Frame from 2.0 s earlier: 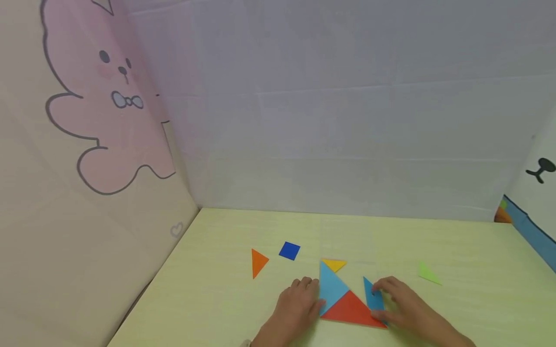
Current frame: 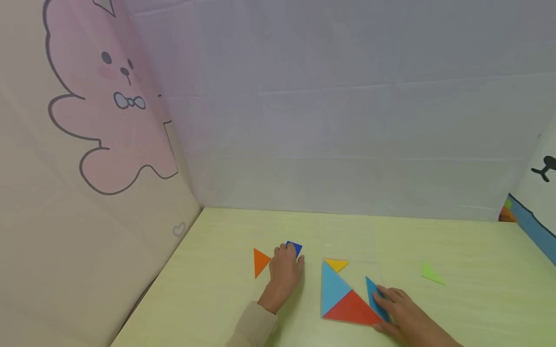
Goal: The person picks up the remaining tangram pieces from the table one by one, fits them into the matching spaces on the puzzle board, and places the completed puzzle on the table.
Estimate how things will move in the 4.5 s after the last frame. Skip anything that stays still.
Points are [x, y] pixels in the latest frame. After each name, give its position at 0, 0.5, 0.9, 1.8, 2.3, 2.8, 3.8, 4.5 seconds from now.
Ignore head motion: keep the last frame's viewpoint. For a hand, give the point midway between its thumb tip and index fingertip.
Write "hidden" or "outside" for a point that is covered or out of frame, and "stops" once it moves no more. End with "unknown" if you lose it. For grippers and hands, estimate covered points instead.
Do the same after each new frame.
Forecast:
dark blue square tangram piece: [295, 249] [297, 248] [296, 247] [296, 245] [296, 245] [297, 248] [309, 251] [324, 255]
left hand: [296, 256] [293, 249] [292, 249] [290, 248] [291, 247] [292, 244] [305, 247] [320, 251]

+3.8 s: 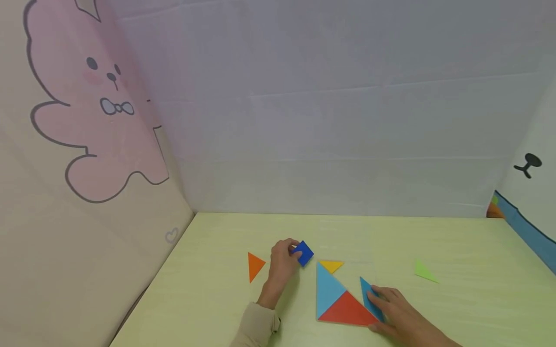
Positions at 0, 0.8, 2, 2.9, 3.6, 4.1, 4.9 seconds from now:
dark blue square tangram piece: [303, 254] [318, 257] [335, 267] [345, 272] [347, 272] stops
left hand: [298, 249] [313, 253] [331, 261] [341, 264] [346, 270] stops

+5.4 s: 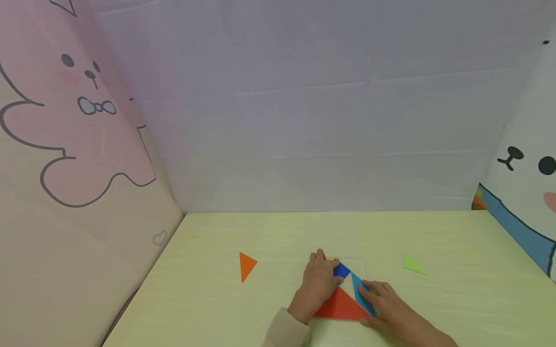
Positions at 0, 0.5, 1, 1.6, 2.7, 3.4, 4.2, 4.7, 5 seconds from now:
left hand: [339, 271] [337, 269] [333, 269] [334, 282] unknown
right hand: [357, 305] [357, 305] [357, 304] [357, 304] [358, 302] [367, 290] [381, 282] [394, 270] [401, 265]

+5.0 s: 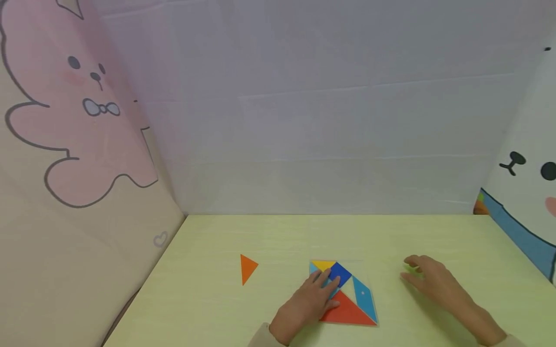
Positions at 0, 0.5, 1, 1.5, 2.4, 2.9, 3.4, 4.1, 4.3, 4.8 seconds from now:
light green triangle tangram piece: [412, 268] [412, 268] [413, 266] [413, 266] [411, 266] [410, 265] [410, 262] [404, 264] [401, 265] [393, 274]
right hand: [402, 269] [411, 267] [409, 267] [411, 267] [411, 266] [407, 268] [407, 263] [399, 263] [395, 264] [389, 264]

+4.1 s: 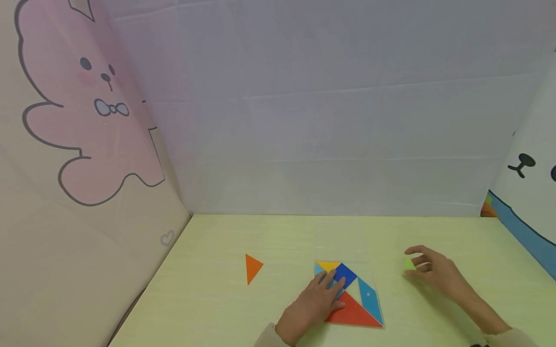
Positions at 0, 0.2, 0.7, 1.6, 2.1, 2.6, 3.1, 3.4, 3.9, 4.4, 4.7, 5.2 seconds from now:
light green triangle tangram piece: [410, 265] [407, 267] [400, 275] [385, 277] [375, 278] [365, 280] [357, 284] [355, 285] [354, 288] stops
right hand: [404, 264] [401, 265] [395, 265] [382, 267] [373, 267] [362, 271] [354, 276] [352, 277] [351, 281] stops

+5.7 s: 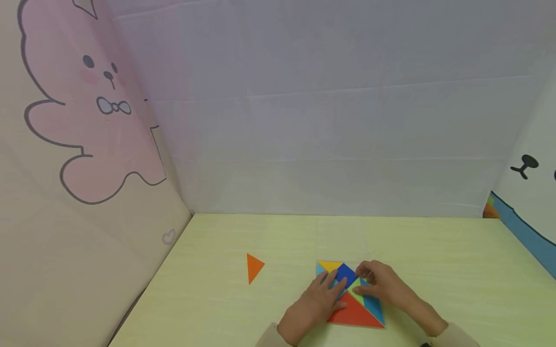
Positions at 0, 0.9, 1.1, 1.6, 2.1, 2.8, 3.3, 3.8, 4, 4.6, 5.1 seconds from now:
left hand: [347, 293] [346, 292] [345, 292] [341, 287] [334, 281] [332, 279] [326, 271] [316, 270] [312, 269] [299, 266] [288, 264]
right hand: [354, 285] [355, 288] [355, 291] [357, 300] [357, 315] stops

